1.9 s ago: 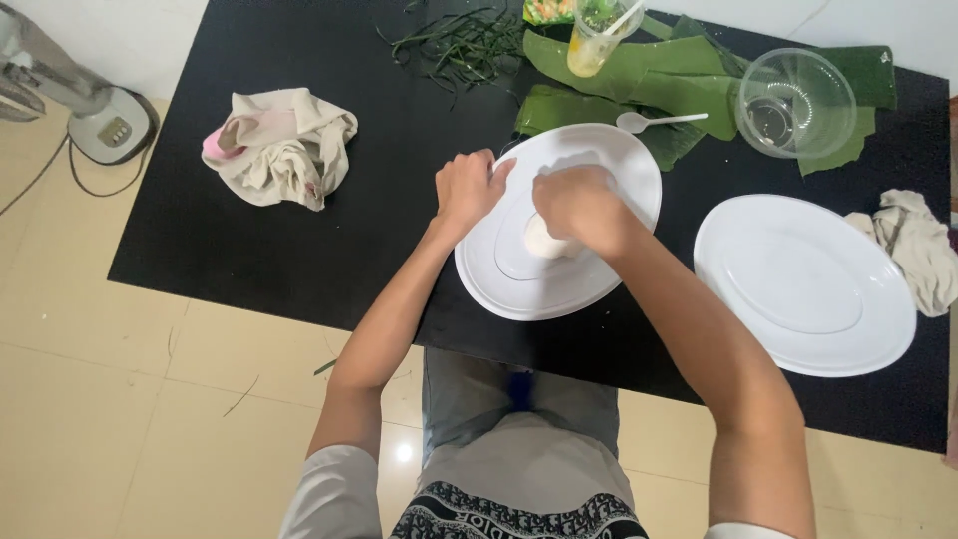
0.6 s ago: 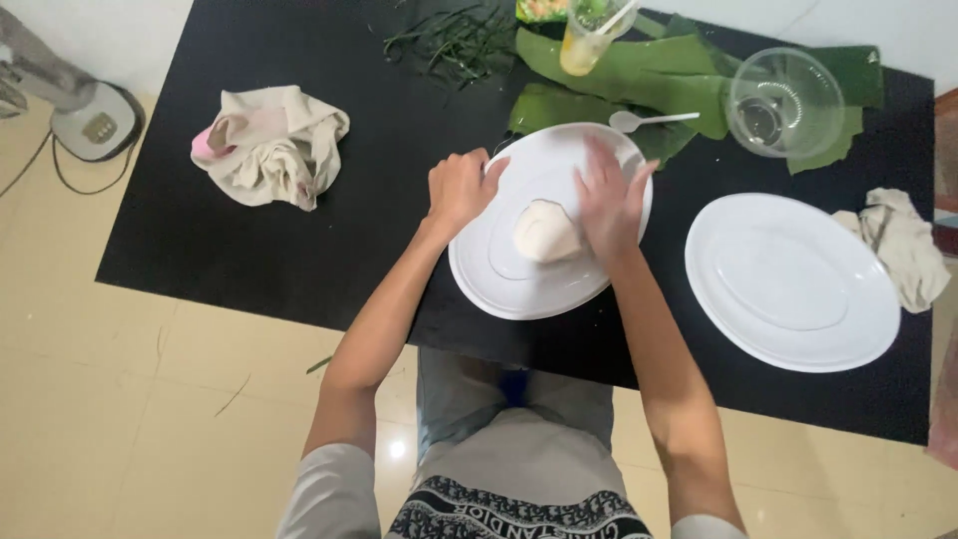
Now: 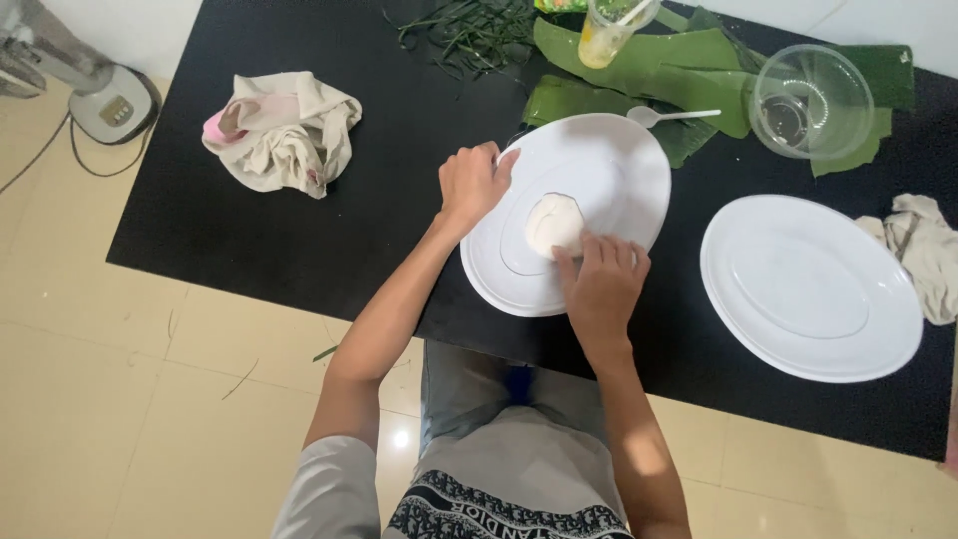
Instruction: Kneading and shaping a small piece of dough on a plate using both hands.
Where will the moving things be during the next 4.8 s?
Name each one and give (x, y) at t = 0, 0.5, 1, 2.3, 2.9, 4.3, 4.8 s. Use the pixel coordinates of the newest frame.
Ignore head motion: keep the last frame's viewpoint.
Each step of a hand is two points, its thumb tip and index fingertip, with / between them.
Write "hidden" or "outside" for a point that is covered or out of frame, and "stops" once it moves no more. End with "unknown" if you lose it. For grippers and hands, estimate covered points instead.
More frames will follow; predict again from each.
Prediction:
white dough lump: (554, 226) (546, 227) (532, 236) (544, 226) (532, 229) (544, 221) (556, 203)
right hand: (550, 255)/(584, 237) (546, 238)/(571, 206) (514, 174)/(539, 150) (541, 243)/(567, 211) (533, 182)/(545, 189) (526, 236)/(528, 212) (558, 197)/(562, 183)

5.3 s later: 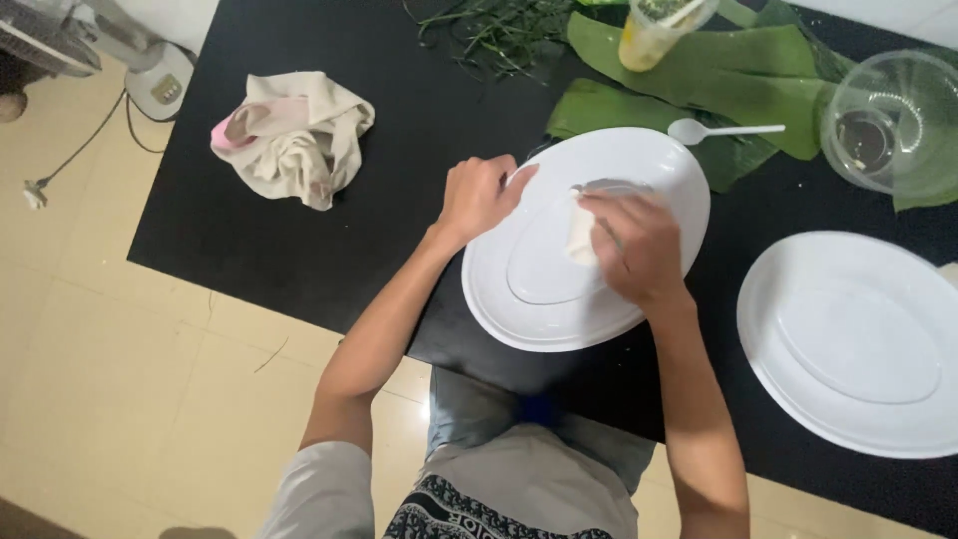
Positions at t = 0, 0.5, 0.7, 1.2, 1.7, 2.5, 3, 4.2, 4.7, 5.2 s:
white dough lump: (587, 231) (585, 244) (585, 249) (583, 262) (578, 263) (554, 265) hidden (662, 240) (648, 254) (632, 271)
white oval plate: (585, 240) (583, 243) (582, 246) (582, 255) (581, 252) (579, 247) (584, 256) (640, 261) stops
left hand: (531, 170)/(509, 189) (532, 168)/(513, 189) (529, 172)/(512, 195) (532, 180)/(513, 200) (531, 175)/(514, 196) (529, 174)/(507, 195) (537, 183)/(514, 202) (604, 180)/(576, 200) stops
right hand: (588, 221)/(580, 200) (532, 206)/(555, 146) (531, 218)/(550, 160) (566, 283)/(586, 227) (580, 273)/(608, 238) (537, 167)/(572, 132) (541, 250)/(546, 214) (716, 214)/(661, 213) (594, 226)/(616, 195) (684, 230)/(653, 172)

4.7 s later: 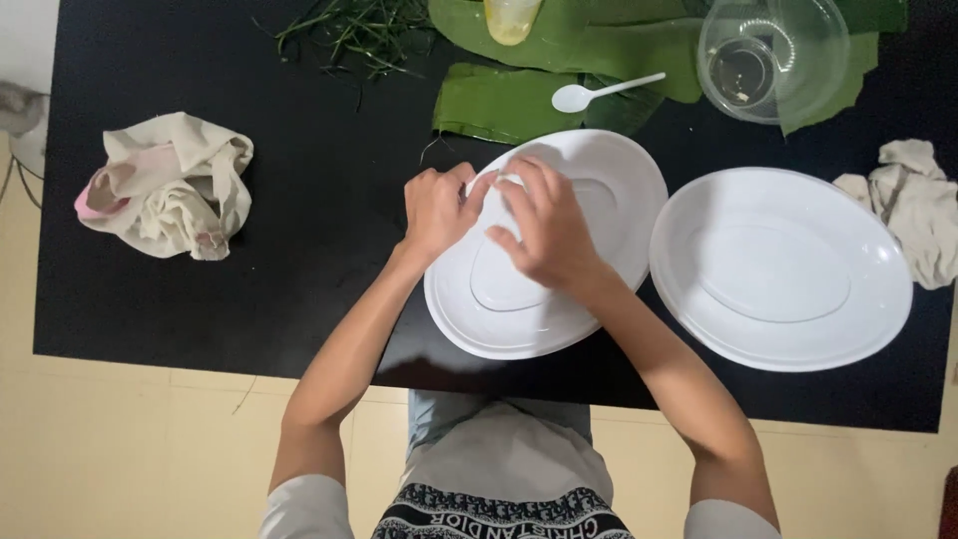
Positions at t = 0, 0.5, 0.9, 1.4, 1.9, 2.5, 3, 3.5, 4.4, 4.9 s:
white dough lump: (538, 245) (522, 268) (521, 284) (533, 292) (526, 296) (518, 300) (563, 297) (548, 296) (509, 233) (545, 275)
white oval plate: (545, 244) (544, 244) (539, 259) (539, 258) (538, 252) (529, 264) (537, 269) (547, 257) (548, 236) (547, 250)
left hand: (488, 176)/(470, 198) (489, 176)/(466, 196) (486, 187)/(468, 208) (484, 185)/(468, 209) (478, 187)/(467, 199) (478, 195)/(461, 217) (484, 201)/(463, 221) (485, 195)/(466, 220) (483, 176)/(465, 202) (484, 187)/(464, 210)
right hand: (481, 228)/(498, 191) (553, 223)/(522, 163) (522, 282)/(515, 235) (541, 247)/(555, 273) (438, 264)/(463, 193) (651, 220)/(566, 178) (468, 317)/(465, 284) (546, 297)/(540, 272) (479, 255)/(513, 174) (520, 317)/(542, 226)

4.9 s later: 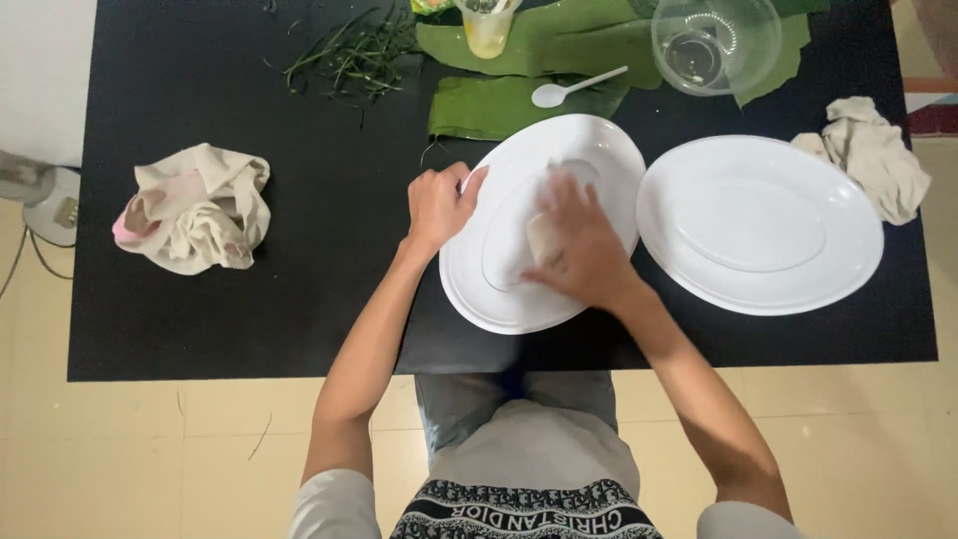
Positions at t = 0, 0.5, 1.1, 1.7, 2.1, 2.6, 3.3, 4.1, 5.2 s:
white dough lump: (543, 238) (545, 227) (548, 221) (551, 215) (561, 223) (575, 233) (566, 241) (557, 250) (547, 254)
white oval plate: (542, 223) (539, 223) (540, 221) (536, 220) (540, 230) (540, 230) (536, 221) (534, 241) (530, 238)
right hand: (525, 279)/(535, 195) (548, 220)/(540, 203) (515, 157)/(533, 148) (624, 148)/(580, 108) (500, 254)/(513, 217) (584, 181)/(583, 187) (484, 206)/(513, 145) (557, 259)/(565, 208) (472, 250)/(489, 180)

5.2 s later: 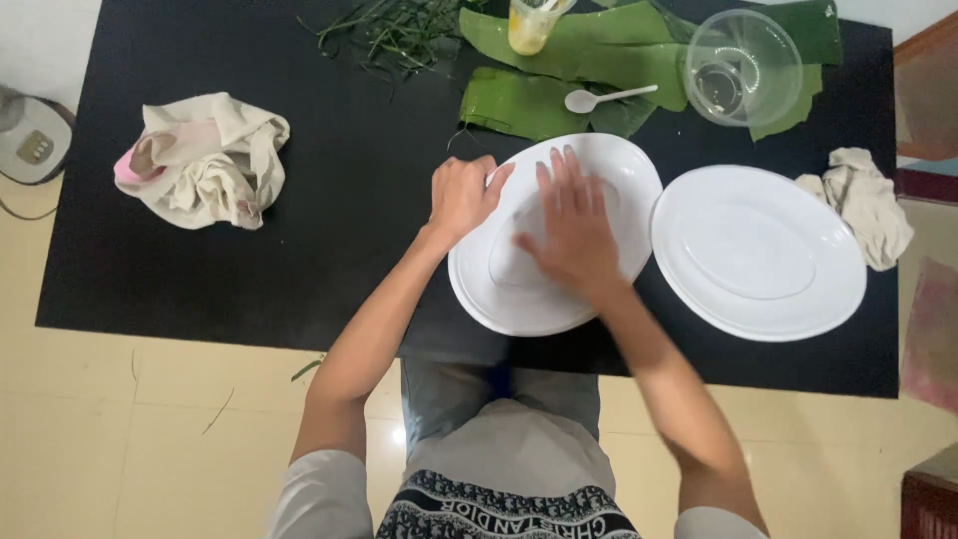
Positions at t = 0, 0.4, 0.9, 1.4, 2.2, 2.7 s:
white dough lump: (572, 251) (569, 252) (586, 243) (580, 245) (533, 255) (499, 262)
white oval plate: (555, 234) (562, 232) (568, 228) (565, 231) (561, 225) (486, 245)
left hand: (508, 168)/(491, 188) (512, 171)/(493, 186) (515, 169)/(496, 195) (513, 169)/(495, 194) (509, 164)/(492, 183) (431, 186)/(411, 194)
right hand: (507, 236)/(532, 169) (560, 213)/(560, 152) (579, 258)/(617, 230) (578, 258)/(625, 246) (508, 198)/(555, 138) (501, 274)/(506, 230)

